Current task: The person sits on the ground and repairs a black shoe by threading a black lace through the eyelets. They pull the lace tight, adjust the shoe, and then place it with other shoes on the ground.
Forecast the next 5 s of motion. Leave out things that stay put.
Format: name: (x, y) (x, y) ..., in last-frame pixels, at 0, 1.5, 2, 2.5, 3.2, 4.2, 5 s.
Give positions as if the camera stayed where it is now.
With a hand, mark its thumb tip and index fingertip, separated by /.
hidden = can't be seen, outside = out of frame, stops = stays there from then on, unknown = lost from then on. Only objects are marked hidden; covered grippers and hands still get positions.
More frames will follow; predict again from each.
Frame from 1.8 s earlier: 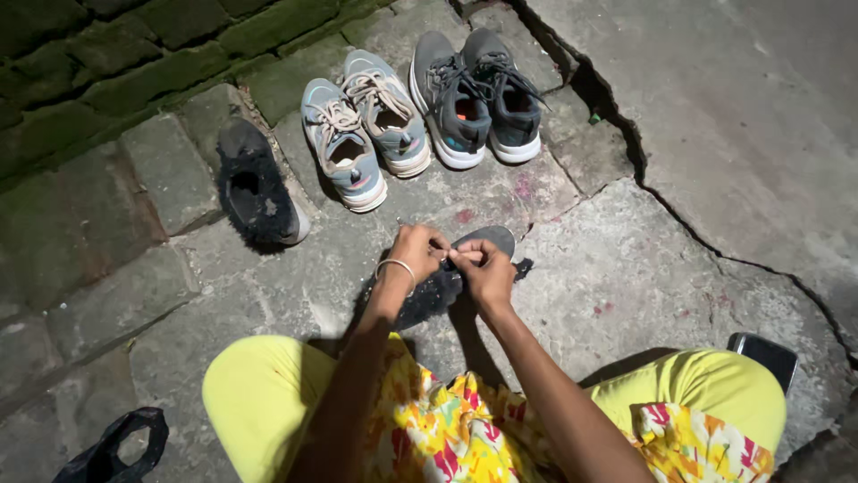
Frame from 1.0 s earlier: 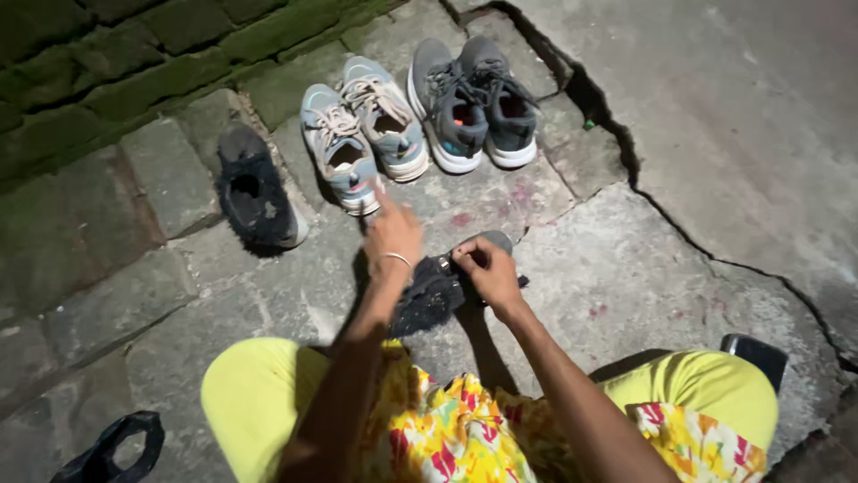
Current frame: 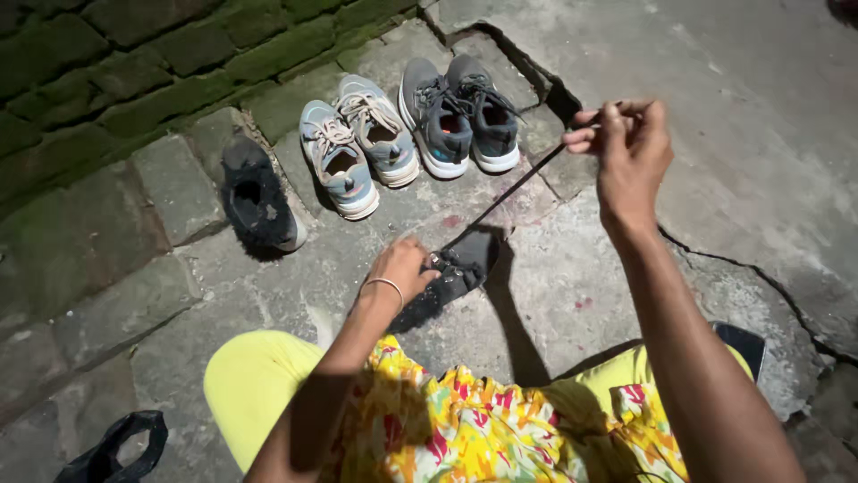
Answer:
black fur-trimmed shoe: (444, 278) (430, 305) (433, 298) (437, 292) (439, 294) (437, 298) (443, 293)
black shoelace: (511, 190) (461, 263) (460, 263) (459, 271) (505, 203) (465, 274) (496, 276)
left hand: (433, 276)/(422, 268) (414, 303)/(409, 315) (436, 266)/(439, 281) (427, 293)/(427, 307) (395, 333)/(402, 337) (446, 288)/(458, 270) (449, 296)/(453, 276)
right hand: (617, 100)/(616, 104) (453, 299)/(437, 286) (477, 285)/(455, 271) (499, 280)/(476, 258) (593, 131)/(585, 124) (475, 268)/(471, 264) (534, 253)/(531, 244)

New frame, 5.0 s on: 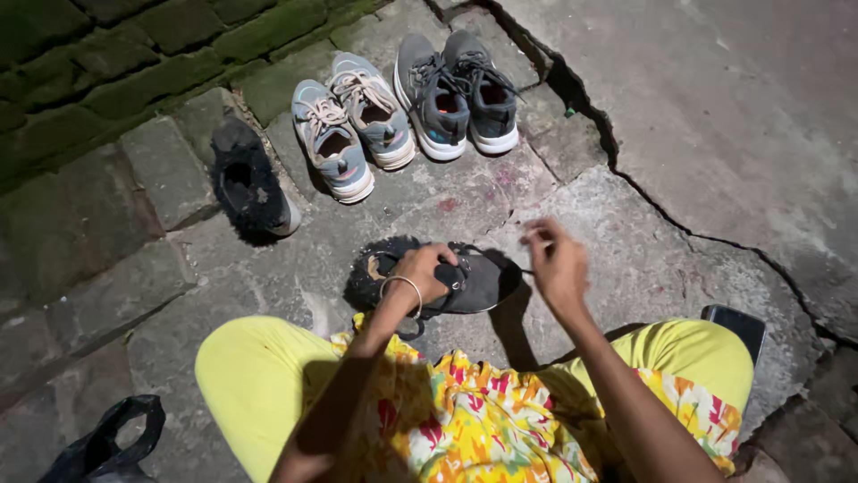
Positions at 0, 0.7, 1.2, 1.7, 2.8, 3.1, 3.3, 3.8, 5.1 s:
black shoelace: (493, 262) (512, 241) (471, 253) (458, 265) (464, 253) (454, 267) (450, 303) (430, 336) (426, 320)
right hand: (532, 237)/(529, 229) (563, 213)/(556, 201) (474, 282)/(466, 269) (462, 277)/(460, 265) (451, 292)/(455, 278) (464, 298)/(454, 296) (445, 373)/(442, 349) outside/(373, 469) (450, 302)/(457, 304)

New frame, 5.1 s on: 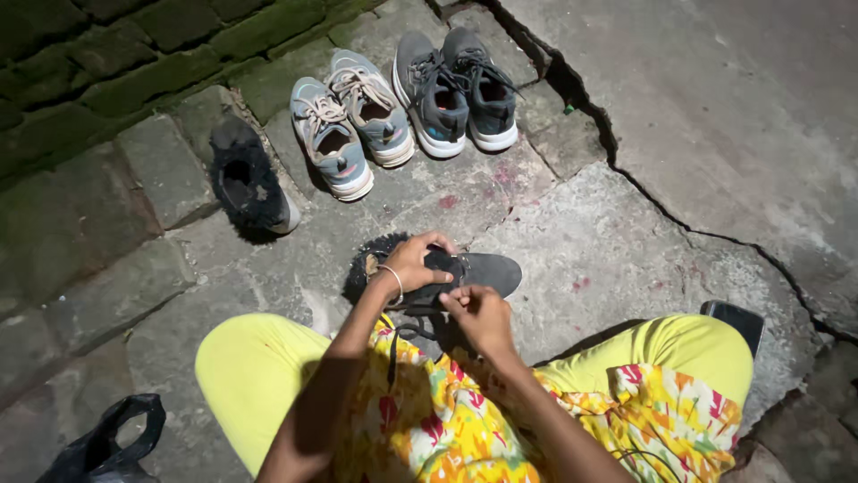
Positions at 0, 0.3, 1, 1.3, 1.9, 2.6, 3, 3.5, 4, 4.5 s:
black fur-trimmed shoe: (438, 274) (438, 274) (438, 277) (439, 284) (437, 289) (438, 289) (436, 289) (435, 307) (434, 313) (431, 314)
black shoelace: (426, 317) (435, 314) (464, 301) (470, 311) (542, 249) (520, 250) (485, 296) (466, 287) (468, 280) (464, 278)
left hand: (450, 279)/(452, 252) (448, 282)/(448, 258) (446, 282)/(444, 264) (440, 268)/(445, 271) (435, 266)/(436, 254) (440, 273)/(440, 261) (429, 280)/(437, 257) (440, 294)/(453, 285) (442, 300)/(454, 289) (440, 303)/(455, 290)
right hand: (450, 299)/(457, 301) (458, 291)/(453, 297) (493, 292)/(481, 296) (498, 284)/(492, 287) (629, 209)/(615, 209) (583, 208)/(570, 215) (487, 262)/(481, 260) (469, 289)/(466, 284) (471, 290)/(473, 273) (467, 292)/(461, 268)

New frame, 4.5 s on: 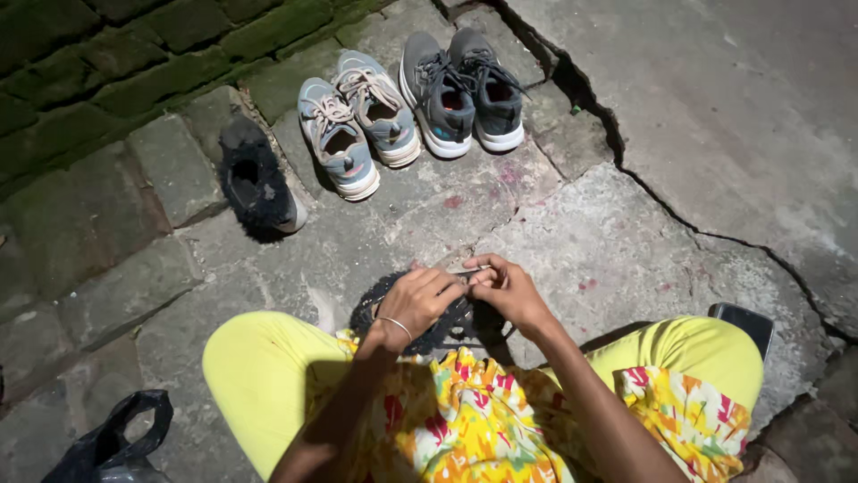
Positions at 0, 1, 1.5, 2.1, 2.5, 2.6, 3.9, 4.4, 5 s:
black fur-trimmed shoe: (437, 311) (436, 306) (442, 301) (439, 293) (439, 281) (441, 282) (433, 272) stops
black shoelace: (469, 276) (466, 274) (495, 212) (528, 178) (510, 205) (530, 234) (455, 257) stops
left hand: (446, 300)/(460, 288) (447, 293)/(454, 288) (437, 287)/(466, 270) (426, 285)/(447, 261) (424, 275)/(443, 261) (426, 277)/(440, 262) (435, 266)/(418, 278) (439, 272)/(425, 279) (441, 286)/(432, 258)
right hand: (472, 290)/(466, 267) (468, 272)/(472, 269) (561, 126)/(555, 129) (622, 76)/(627, 67) (593, 119)/(588, 114) (580, 152)/(571, 149) (461, 275)/(462, 265) (461, 280)/(460, 271) (466, 267)/(466, 259)

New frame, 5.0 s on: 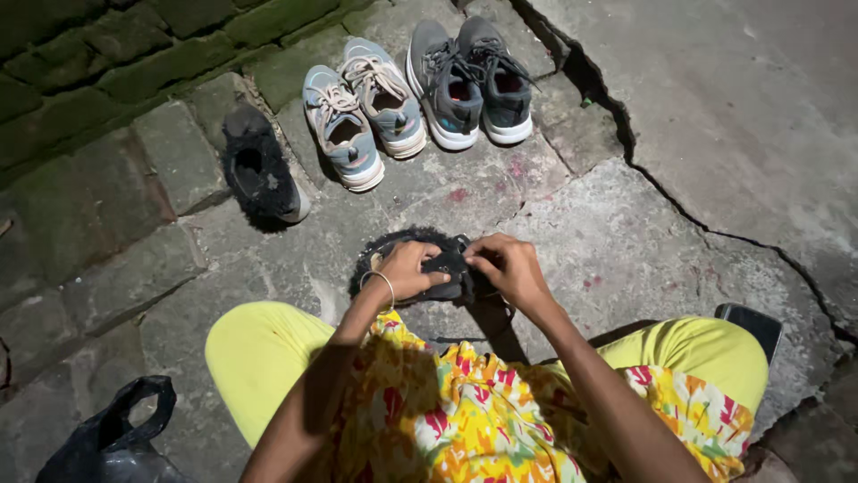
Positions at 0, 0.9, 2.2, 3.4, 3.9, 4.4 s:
black shoelace: (465, 254) (481, 307) (479, 308) (439, 294) (462, 286) (450, 263)
left hand: (446, 279)/(437, 251) (446, 290)/(444, 267) (445, 277)/(439, 249) (444, 237)/(422, 259) (446, 266)/(434, 255) (433, 274)/(441, 253)
right hand: (472, 261)/(472, 252) (467, 257)/(457, 257) (468, 270)/(457, 265) (392, 355)/(377, 360) (471, 287)/(465, 287) (455, 262)/(457, 256)

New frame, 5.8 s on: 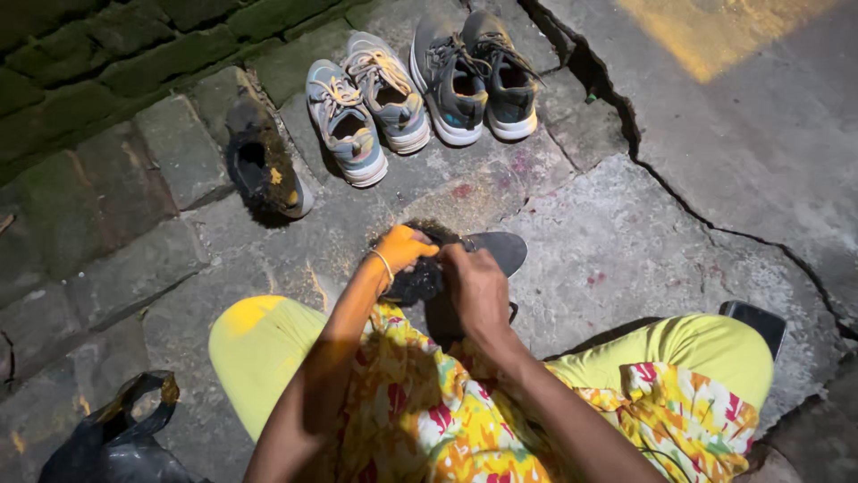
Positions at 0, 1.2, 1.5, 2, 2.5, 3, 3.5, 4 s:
black shoelace: (456, 254) (443, 252) (446, 251) (443, 252) (441, 253) (454, 260) (455, 294) (450, 290)
left hand: (435, 250)/(433, 249) (434, 236)/(436, 240) (438, 243)/(437, 243) (435, 245)/(433, 240) (440, 241)/(435, 241) (435, 244)/(425, 231) (451, 251)/(438, 254) (446, 252)/(436, 253)
right hand: (448, 268)/(446, 255) (454, 277)/(442, 253) (452, 270)/(447, 255) (447, 284)/(434, 262) (454, 286)/(439, 266) (456, 262)/(457, 256) (461, 312)/(450, 313) (424, 371)/(423, 380)

